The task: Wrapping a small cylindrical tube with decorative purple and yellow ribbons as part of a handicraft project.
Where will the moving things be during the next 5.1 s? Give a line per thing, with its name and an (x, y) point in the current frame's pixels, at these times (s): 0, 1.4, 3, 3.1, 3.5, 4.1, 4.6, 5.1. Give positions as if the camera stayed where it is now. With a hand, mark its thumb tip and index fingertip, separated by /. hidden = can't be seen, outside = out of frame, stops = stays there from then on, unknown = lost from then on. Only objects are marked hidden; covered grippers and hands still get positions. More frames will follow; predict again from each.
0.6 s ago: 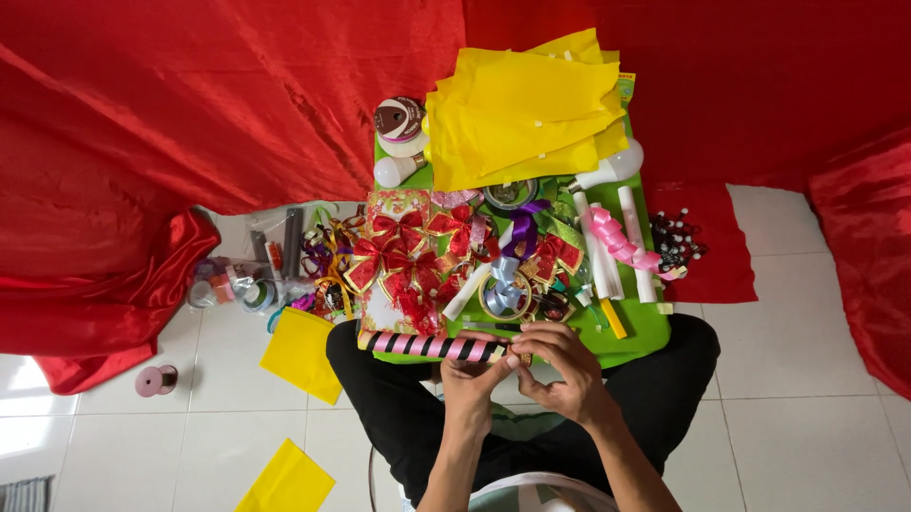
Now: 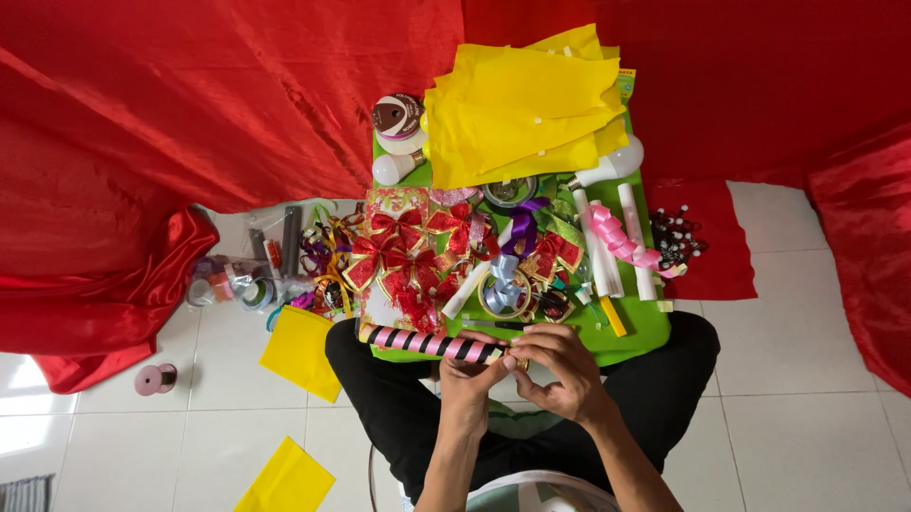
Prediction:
black tube with pink spiral ribbon: (440, 346) (455, 356) (437, 333) (435, 330) (440, 308) (442, 300) (444, 300) (458, 317)
short copper-gold glitter ribbon: hidden (535, 347) (507, 322) (505, 320) (503, 294) (505, 286) (508, 286) (529, 311)
left hand: (511, 363)/(493, 343) (522, 390)/(502, 362) (514, 354)/(489, 340) (512, 351)/(488, 336) (503, 318)/(485, 303) (504, 310)/(486, 294) (506, 314)/(488, 296) (537, 344)/(514, 324)
right hand: (512, 366)/(516, 349) (529, 351)/(526, 351) unknown

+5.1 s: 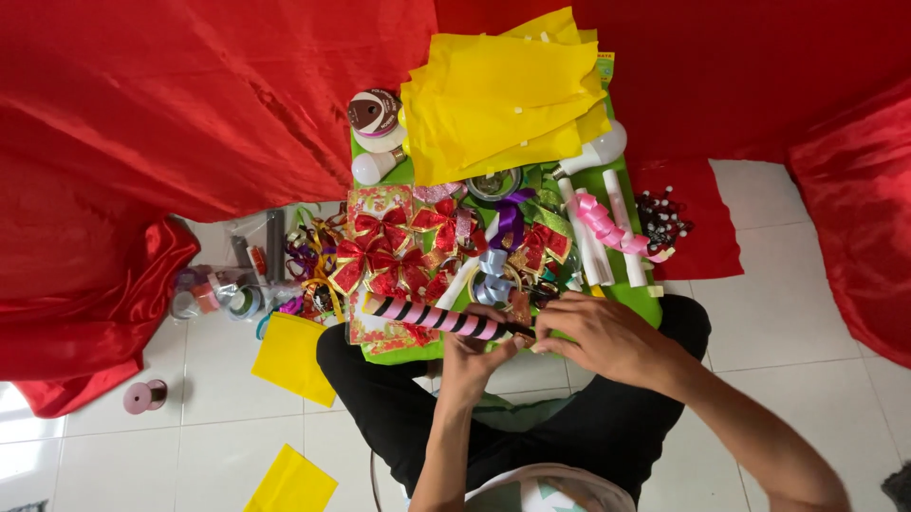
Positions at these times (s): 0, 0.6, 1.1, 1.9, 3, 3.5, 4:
black tube with pink spiral ribbon: (447, 320) (447, 328) (449, 330) (445, 339) (440, 376) (440, 387) (436, 379)
short copper-gold glitter ribbon: (520, 309) hidden hidden hidden (529, 327) stops
left hand: (530, 342)/(506, 323) (535, 352)/(513, 332) (535, 355)/(515, 334) (541, 361)/(511, 341) (535, 374)/(506, 358) (537, 379)/(508, 367) (531, 376)/(503, 358)
right hand: (542, 341)/(548, 342) (535, 350)/(556, 347) (535, 346)/(551, 345) (540, 345)/(545, 345) (537, 365)/(542, 351) (538, 362)/(544, 352) (533, 369)/(540, 352)

